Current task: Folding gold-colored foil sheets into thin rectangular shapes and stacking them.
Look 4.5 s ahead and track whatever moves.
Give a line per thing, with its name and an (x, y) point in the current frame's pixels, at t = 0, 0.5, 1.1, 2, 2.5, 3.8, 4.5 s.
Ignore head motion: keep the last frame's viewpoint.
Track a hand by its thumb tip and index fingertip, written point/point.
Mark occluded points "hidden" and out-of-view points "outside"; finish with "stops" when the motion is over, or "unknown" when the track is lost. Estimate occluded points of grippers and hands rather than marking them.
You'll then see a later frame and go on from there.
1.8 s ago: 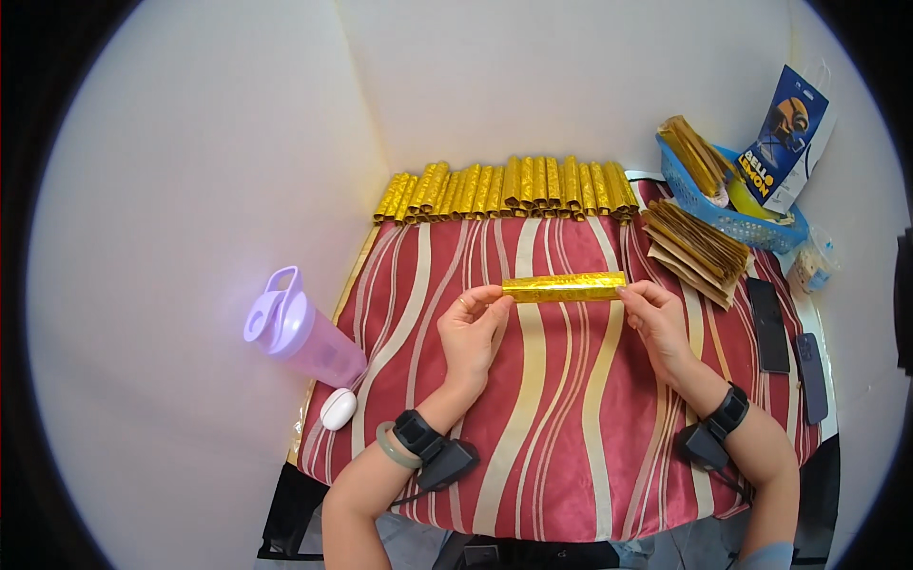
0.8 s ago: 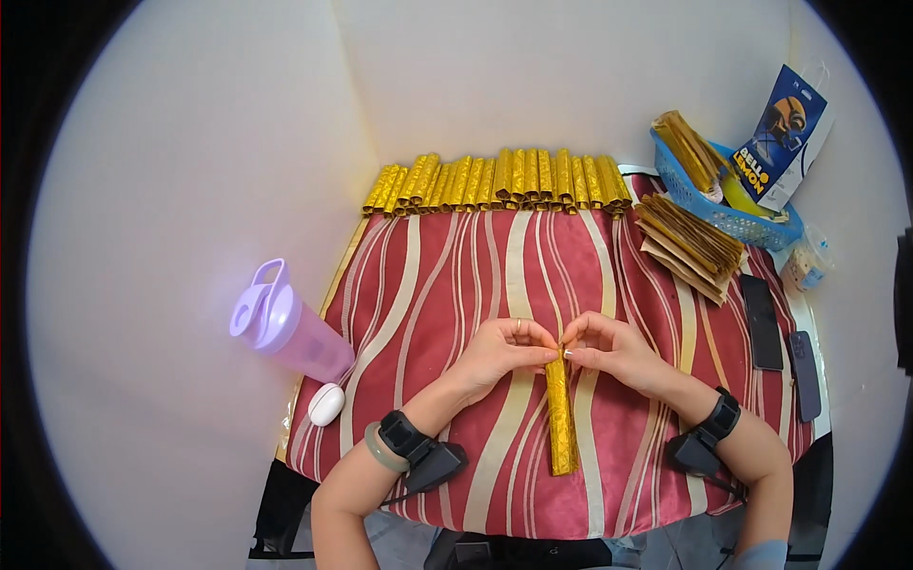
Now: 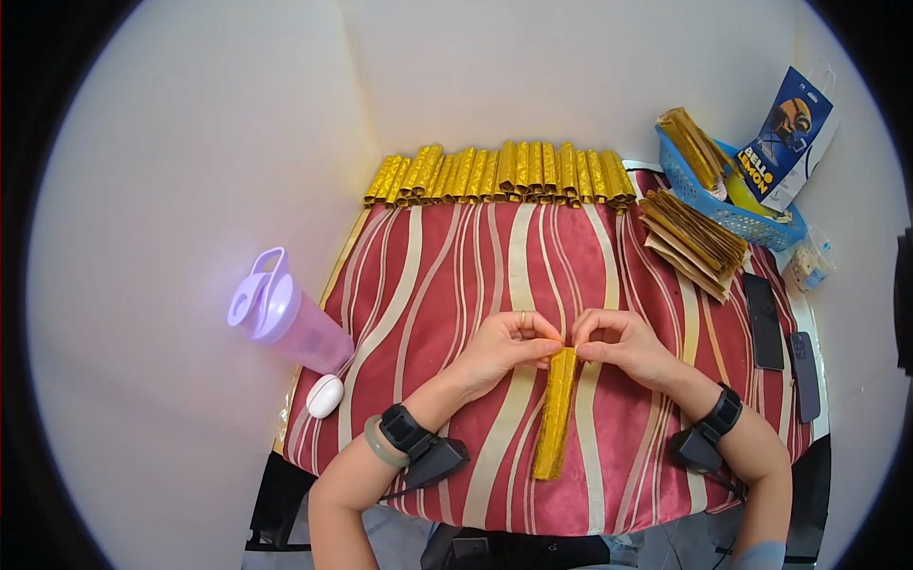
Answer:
folded gold foil tube: (555, 413) (548, 412) (543, 416) (542, 414) (544, 415) (555, 424) (558, 297)
left hand: (556, 344)/(559, 339) (556, 345)/(557, 339) (558, 347)/(560, 343) (555, 346)/(557, 339) (560, 348)/(560, 343) (561, 355)/(563, 351) (497, 283)/(495, 267)

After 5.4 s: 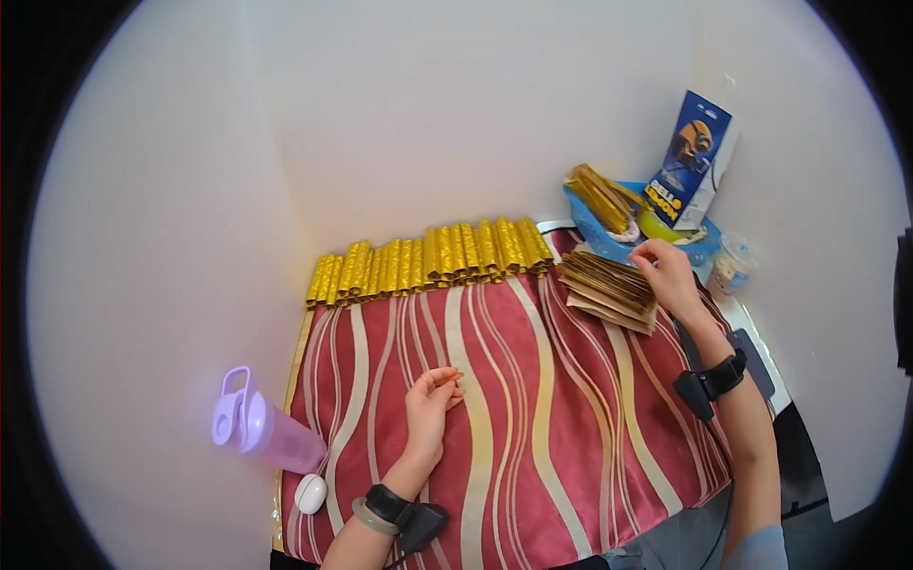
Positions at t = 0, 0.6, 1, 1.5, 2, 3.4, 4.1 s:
gold foil sheet with beige backing: hidden (596, 309) (592, 309) (592, 308) (500, 357) (488, 367) (492, 368)
left hand: (452, 380)/(455, 370) (451, 384)/(457, 378) (453, 385)/(458, 380) (454, 387)/(461, 381) (490, 409)/(484, 383) (479, 413)/(471, 408) (479, 427)/(503, 409)
right hand: (633, 259)/(634, 255) (616, 299)/(620, 288) (611, 311)/(613, 306) (606, 306)/(612, 303) (531, 401)/(527, 396) (530, 387)/(538, 378) (533, 461)/(515, 392)

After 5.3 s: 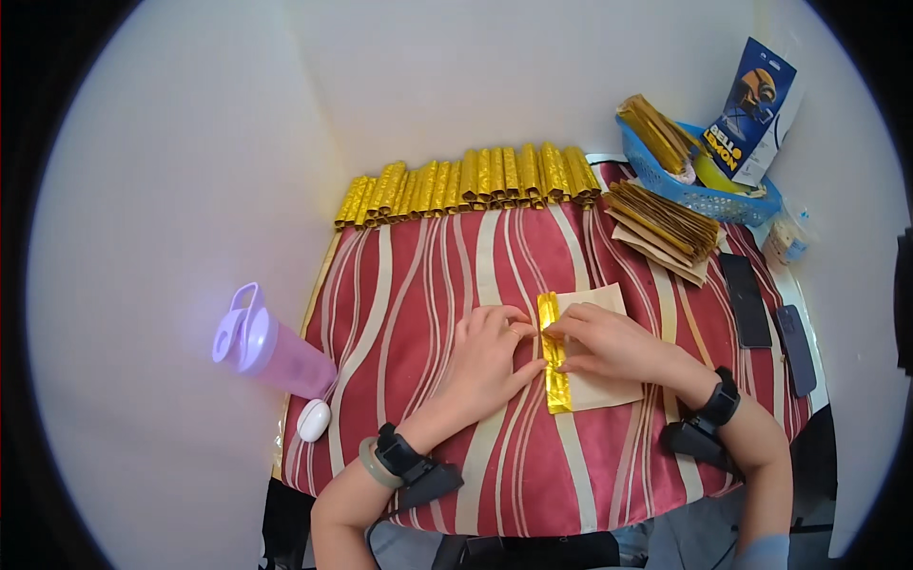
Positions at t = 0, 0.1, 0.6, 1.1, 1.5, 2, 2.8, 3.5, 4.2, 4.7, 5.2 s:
gold foil sheet with beige backing: (589, 349) (588, 352) (569, 345) (529, 353) (537, 351) (530, 341) (522, 343) (532, 339) (518, 364) (525, 351) (524, 353)
left hand: (537, 364)/(534, 331) (544, 389)/(551, 354) (525, 372)/(536, 353) (494, 346)/(505, 331) (508, 395)/(506, 349) (494, 372)/(493, 370) (500, 373)/(509, 324) (496, 368)/(506, 319) (498, 372)/(498, 333) (502, 383)/(499, 316) (500, 386)/(501, 312)
right hand: (561, 370)/(552, 340) (555, 367)/(548, 327) (545, 350)/(561, 292) (550, 369)/(546, 313) (568, 395)/(549, 312) (565, 361)/(562, 343) (527, 362)/(522, 309) (556, 357)/(566, 299) (539, 365)/(533, 327) (545, 388)/(534, 300) (544, 349)/(531, 316)

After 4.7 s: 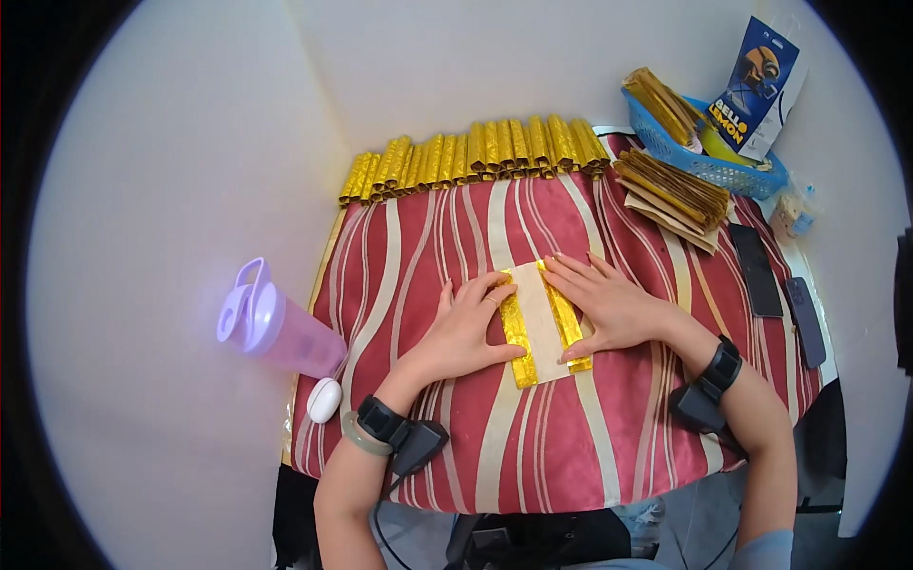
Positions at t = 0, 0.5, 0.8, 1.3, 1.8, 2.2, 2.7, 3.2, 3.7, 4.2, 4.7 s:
gold foil sheet with beige backing: (541, 322) (540, 323) (540, 324) (540, 324) (541, 327) (539, 322) (539, 320) (551, 307) (578, 315) (568, 323) (565, 327)
left hand: (518, 355)/(513, 287) (516, 358)/(516, 283) (518, 362)/(511, 303) (517, 371)/(513, 334) (517, 388)/(515, 364) (522, 395)/(513, 366) (520, 386)/(506, 372) (510, 360)/(506, 351) (525, 349)/(519, 331) (513, 328)/(517, 304) (500, 320)/(518, 298)
right hand: (562, 359)/(548, 270) (560, 320)/(546, 286) (565, 330)/(556, 290) (572, 375)/(549, 275) (580, 391)/(581, 344) (582, 382)/(584, 352) (583, 368)/(588, 353) (582, 365)/(578, 352) (558, 369)/(561, 354) (571, 346)/(561, 316) (551, 300)/(529, 276)

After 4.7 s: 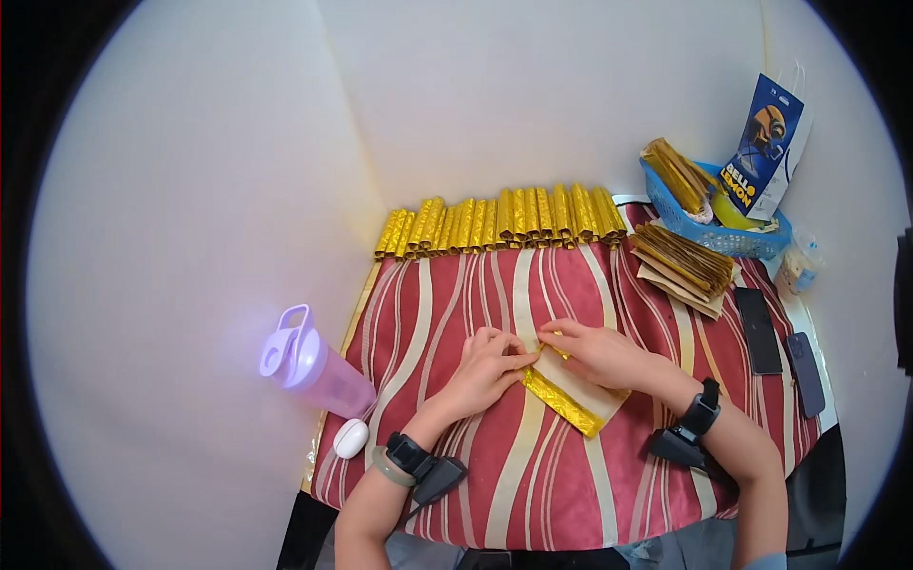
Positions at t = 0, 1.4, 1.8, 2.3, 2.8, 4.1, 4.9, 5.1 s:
gold foil sheet with beige backing: (578, 386) (555, 388) (557, 388) (559, 388) (557, 387) (547, 345) (540, 348) (540, 350)
left hand: (518, 377)/(536, 358) (531, 430)/(533, 395) (544, 442)/(534, 406) (542, 445)/(534, 416) (547, 454)/(531, 414) (532, 393)/(534, 387) (499, 369)/(485, 346) (503, 372)/(483, 345)
right hand: (566, 362)/(548, 339) (591, 412)/(568, 357) (590, 413)/(556, 343) (596, 417)/(575, 376) (602, 431)/(577, 379) (564, 381)/(579, 323) (598, 348)/(581, 325) (596, 347)/(576, 318)

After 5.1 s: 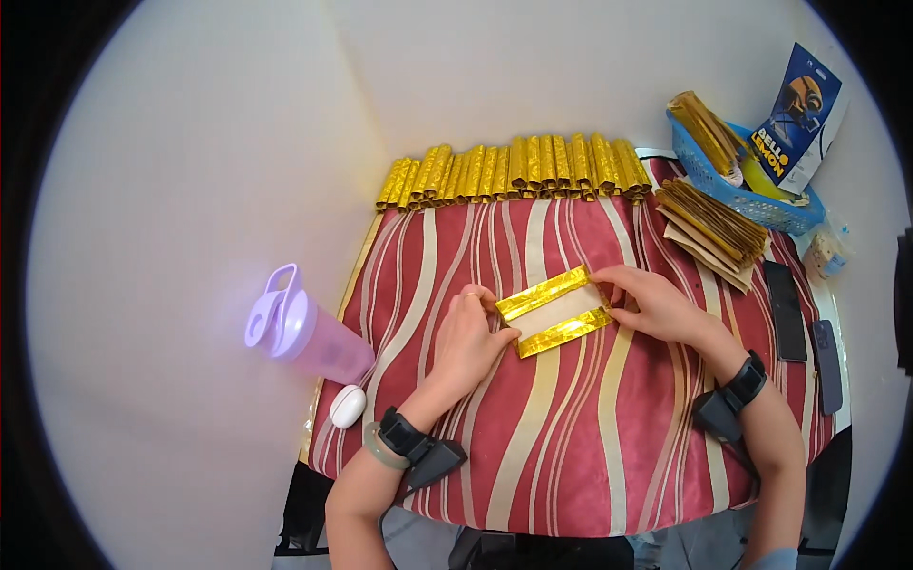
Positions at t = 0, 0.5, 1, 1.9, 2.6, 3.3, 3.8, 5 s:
left hand: (513, 334)/(492, 304) (516, 339)/(505, 312) (520, 348)/(505, 315) (518, 370)/(508, 359) (516, 366)/(508, 363) (521, 358)/(507, 359) (509, 355)/(507, 340) (507, 368)/(517, 354)
right hand: (614, 312)/(594, 279) (614, 316)/(598, 279) (608, 322)/(596, 288) (611, 348)/(613, 323) (607, 330)/(620, 324) (605, 329)/(616, 312) (614, 326)/(613, 312) (618, 344)/(599, 323)

